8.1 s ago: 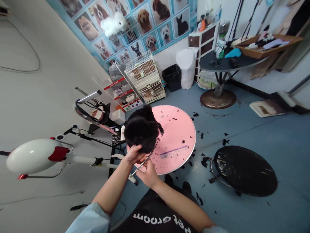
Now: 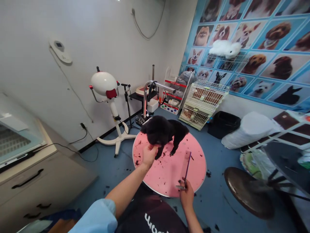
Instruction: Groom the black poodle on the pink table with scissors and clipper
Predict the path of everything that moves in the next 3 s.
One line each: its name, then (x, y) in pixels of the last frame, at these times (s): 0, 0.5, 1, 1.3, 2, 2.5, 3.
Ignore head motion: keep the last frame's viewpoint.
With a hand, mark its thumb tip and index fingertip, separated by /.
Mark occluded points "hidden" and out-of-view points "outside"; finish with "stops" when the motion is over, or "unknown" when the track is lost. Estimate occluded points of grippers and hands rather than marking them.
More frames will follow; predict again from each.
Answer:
silver grooming scissors: hidden (137, 198) (171, 180) (175, 158) (160, 143) (158, 144) (163, 180)
purple grooming comb: hidden (137, 160) (171, 179) (167, 178) stops
black poodle: (165, 131) (162, 130) (156, 127) (151, 128) (153, 131) (155, 132) (153, 128)
left hand: (159, 145)/(159, 146) (162, 145)/(160, 144) (154, 139)/(157, 142) (151, 140)/(154, 143) (154, 144)/(156, 146) (156, 147)/(158, 149) (152, 135)/(154, 136)

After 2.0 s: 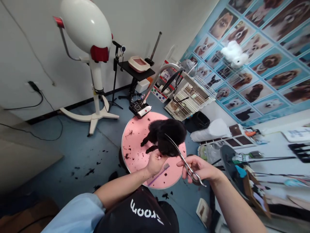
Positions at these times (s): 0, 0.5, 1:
silver grooming scissors: (184, 161) (181, 162) (157, 179)
left hand: (168, 154)/(168, 155) (168, 156)/(168, 158) (166, 143)/(167, 143)
right hand: (195, 181)/(179, 167) (189, 181)/(175, 167) (157, 183)/(158, 185)

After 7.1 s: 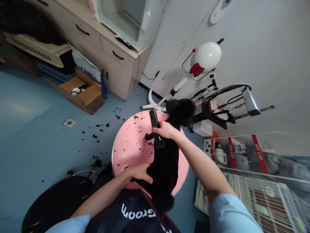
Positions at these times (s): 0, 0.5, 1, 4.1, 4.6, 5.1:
black electric clipper: (156, 129) (171, 115) (192, 123) (184, 157) (187, 165) (186, 167)
left hand: (153, 184)/(155, 175) (151, 180)/(152, 174) (149, 174)/(149, 170) unknown
right hand: (155, 125)/(158, 125) (166, 120)/(167, 119) (183, 128)/(182, 127) (185, 154)/(181, 154) (183, 164)/(180, 161) (180, 170)/(181, 164)

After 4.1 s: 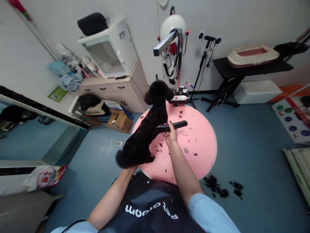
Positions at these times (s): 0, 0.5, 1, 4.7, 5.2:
black electric clipper: (173, 126) (174, 131) (173, 133) (158, 142) (157, 145)
right hand: (170, 123)/(171, 125) (166, 131)/(166, 131) (164, 136)/(167, 133) (150, 148)/(150, 142) (148, 149)/(149, 144)

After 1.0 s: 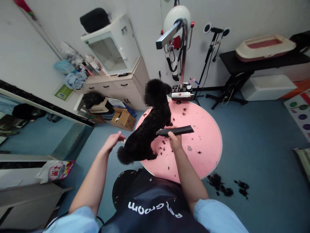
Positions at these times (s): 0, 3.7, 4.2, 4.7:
black electric clipper: (176, 131) (161, 140) (160, 143) (152, 149)
right hand: (167, 134)/(170, 130) (153, 145)/(153, 140) (151, 147)/(152, 142) (141, 153)/(144, 146)

